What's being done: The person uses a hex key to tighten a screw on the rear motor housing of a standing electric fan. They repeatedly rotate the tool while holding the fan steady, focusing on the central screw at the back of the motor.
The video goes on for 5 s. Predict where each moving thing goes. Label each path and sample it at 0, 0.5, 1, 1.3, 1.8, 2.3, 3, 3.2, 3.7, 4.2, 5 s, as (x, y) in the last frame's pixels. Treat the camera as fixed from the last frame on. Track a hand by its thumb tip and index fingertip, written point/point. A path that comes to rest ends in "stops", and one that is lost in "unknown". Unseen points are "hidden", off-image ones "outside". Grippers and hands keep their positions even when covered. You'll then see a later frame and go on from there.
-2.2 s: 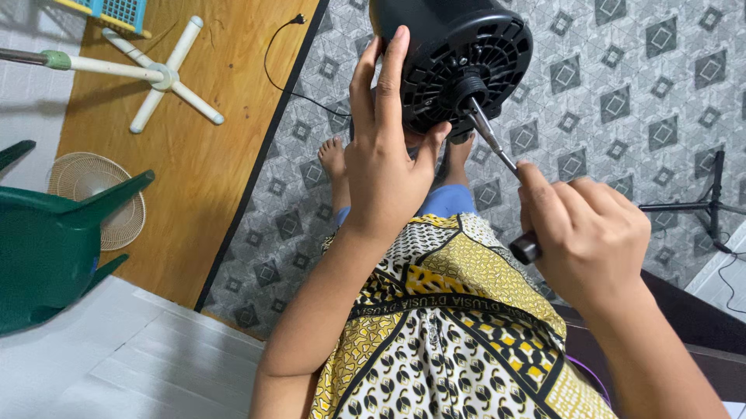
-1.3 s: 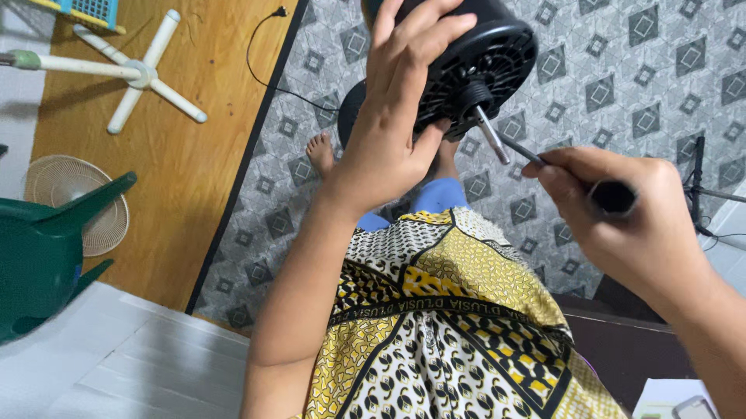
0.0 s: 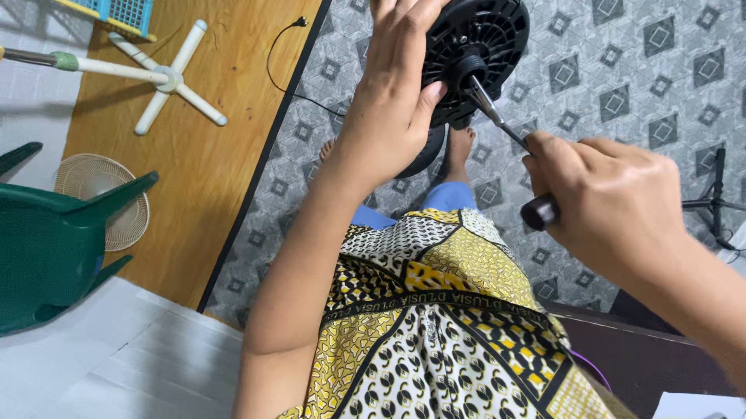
T-handle screwdriver with black hex socket handle: (534, 154) (534, 149) (538, 152) (547, 153) (531, 155) (537, 146) (562, 137) (539, 145) (560, 141) (548, 143) (554, 136)
left hand: (439, 81)/(439, 5) (440, 76)/outside (447, 82)/(447, 5) (447, 82)/(449, 7) (451, 81)/(450, 7) (442, 79)/(435, 1) (450, 69)/outside (451, 77)/(442, 1) (452, 78)/(445, 7) (453, 79)/(447, 4) (446, 72)/(438, 6)
right hand: (537, 164)/(544, 155) (569, 160)/(547, 127) (533, 164)/(534, 149) (532, 167)/(524, 152) (550, 173)/(548, 140) (544, 161)/(544, 132) (555, 161)/(540, 141) (559, 168)/(542, 130) (557, 156)/(551, 130) (554, 160)/(548, 133) (547, 158)/(534, 138)

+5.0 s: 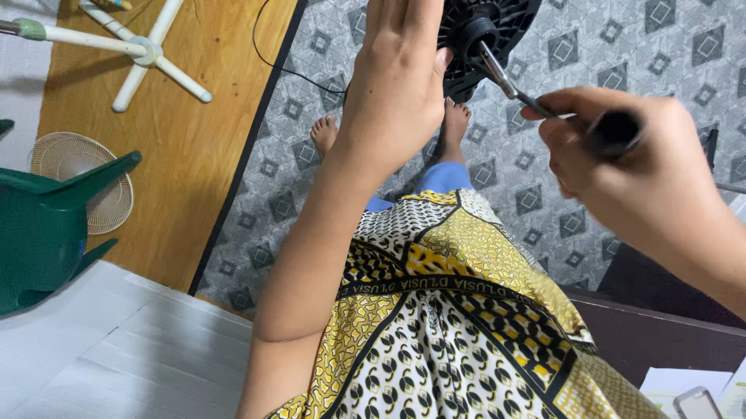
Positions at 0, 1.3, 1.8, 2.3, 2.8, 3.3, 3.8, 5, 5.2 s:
T-handle screwdriver with black hex socket handle: (556, 119) (514, 146) (533, 122) (497, 138) (504, 131) (481, 138) (470, 138) (503, 128) (520, 115)
left hand: (444, 51)/outside (432, 64)/outside (436, 72)/outside (430, 71)/outside (422, 74)/outside (416, 80)/outside (413, 80)/outside (424, 64)/outside (425, 62)/outside
right hand: (549, 141)/(536, 120) (505, 152)/(500, 133) (535, 130)/(518, 144) (533, 157)/(530, 137) (505, 147)/(494, 143) (484, 169)/(488, 150) (492, 162)/(500, 148) (512, 151)/(514, 127) (515, 133)/(504, 130)

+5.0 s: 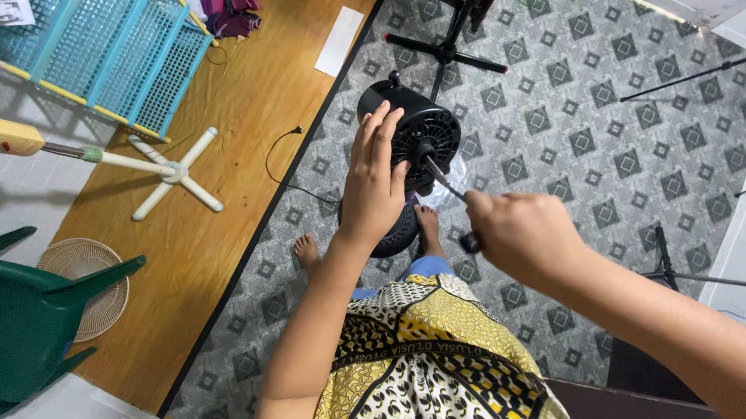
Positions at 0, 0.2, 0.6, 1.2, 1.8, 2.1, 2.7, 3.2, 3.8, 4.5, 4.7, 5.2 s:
T-handle screwdriver with black hex socket handle: (469, 204) (480, 194) (465, 198) (469, 202) (472, 215) (480, 210) (485, 216) (484, 227) (479, 220) (501, 227) (492, 227) (485, 228)
left hand: (404, 162)/(397, 111) (405, 161)/(398, 111) (403, 157)/(396, 107) (398, 177)/(387, 162) (448, 190)/(457, 203) (454, 187)/(464, 195) (437, 196)/(450, 203) (366, 138)/(405, 127) (368, 139)/(398, 133) (371, 133)/(404, 124) stops
right hand: (478, 220)/(477, 203) (478, 207)/(470, 205) (492, 206)/(477, 182) (480, 211)/(474, 191) (493, 225)/(476, 183) (496, 249)/(532, 185) (490, 236)/(529, 185) (478, 232)/(470, 211) (506, 242)/(488, 213) (495, 232)/(483, 229) (491, 230)/(475, 227) (483, 232)/(470, 227)

